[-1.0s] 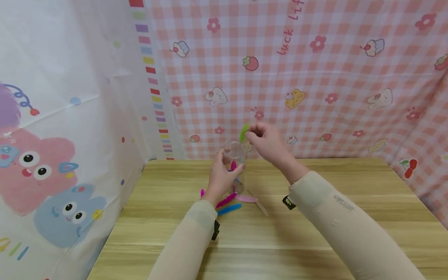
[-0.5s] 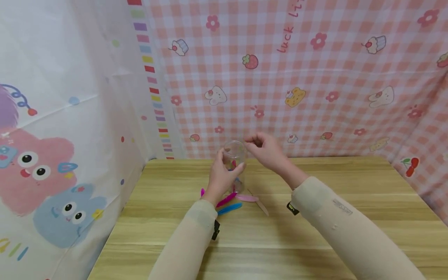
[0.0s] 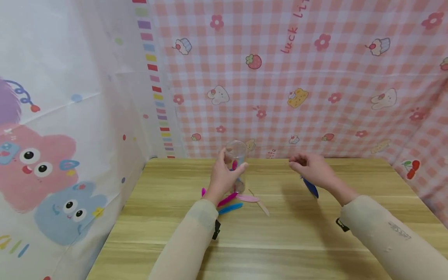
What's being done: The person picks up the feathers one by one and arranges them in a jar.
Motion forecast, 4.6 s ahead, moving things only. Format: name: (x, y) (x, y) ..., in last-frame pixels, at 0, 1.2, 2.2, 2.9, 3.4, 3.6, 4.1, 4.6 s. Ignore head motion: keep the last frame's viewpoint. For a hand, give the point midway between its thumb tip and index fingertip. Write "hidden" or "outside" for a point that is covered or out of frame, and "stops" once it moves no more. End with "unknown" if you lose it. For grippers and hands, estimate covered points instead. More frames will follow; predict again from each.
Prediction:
dark blue feather: (310, 187) (302, 183) (292, 192) (292, 192) (293, 193) (290, 191) (288, 193) (281, 191)
right hand: (285, 163) (304, 192) (301, 192) (296, 181) (301, 194) (302, 196) (292, 190) (280, 199)

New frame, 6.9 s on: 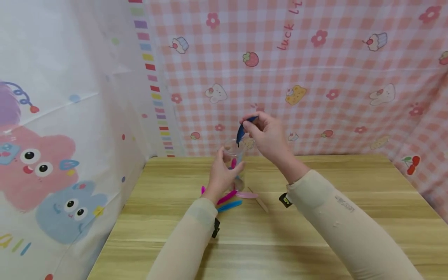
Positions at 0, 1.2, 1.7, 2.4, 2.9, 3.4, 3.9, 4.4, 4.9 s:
dark blue feather: (243, 130) (232, 164) stops
beige feather: (261, 203) hidden (264, 198) (271, 164) (244, 137) (244, 142) hidden hidden hidden
light pink feather: (246, 195) (246, 195) (246, 195) (246, 195) (246, 195) (246, 195) (246, 195) (247, 195) (273, 173)
right hand: (242, 122) (263, 198) (270, 196) (271, 171) (250, 137) (247, 140) (254, 175) (254, 192) (275, 165)

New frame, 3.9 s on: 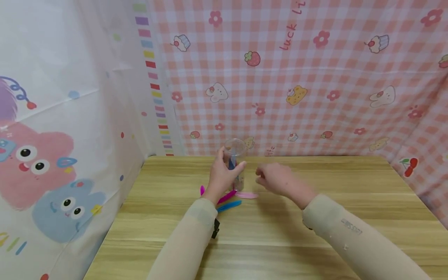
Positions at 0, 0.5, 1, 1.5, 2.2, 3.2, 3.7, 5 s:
light pink feather: (246, 195) (246, 195) (273, 173) (254, 121) (235, 156) (235, 156) (235, 156) hidden
light blue feather: (228, 205) (228, 205) (228, 205) (228, 205) (228, 205) (228, 205) (228, 207) (245, 132)
right hand: (254, 175) (253, 192) (275, 165) (260, 119) (246, 133) (243, 199) (237, 205) (257, 128)

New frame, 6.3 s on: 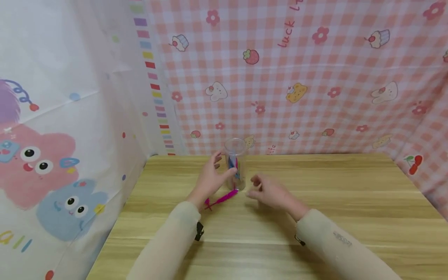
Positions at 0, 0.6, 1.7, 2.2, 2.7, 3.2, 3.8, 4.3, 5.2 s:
clear glass jar: (237, 164) (238, 164) (259, 165) stops
magenta feather: (207, 202) (207, 202) (213, 175) (264, 132) (262, 147) (247, 125) (248, 134) (265, 166) (265, 166)
magenta feather: (225, 198) (225, 198) (225, 198) (225, 198) (225, 198) (225, 198) (225, 198) (225, 198) (235, 197)
left hand: (226, 160) (201, 192) (205, 163) (250, 119) (252, 135) (235, 121) (240, 128) (254, 139) (236, 196)
right hand: (246, 184) (232, 161) (252, 165) stops

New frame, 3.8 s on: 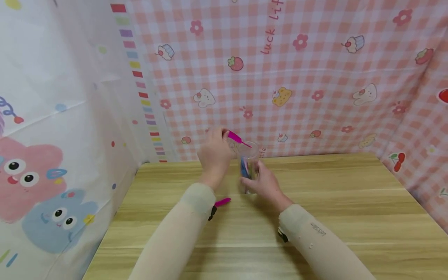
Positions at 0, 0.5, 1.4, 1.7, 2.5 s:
magenta feather: (236, 138) (254, 169) stops
left hand: (228, 133) (242, 143) (227, 199) (226, 198) unknown

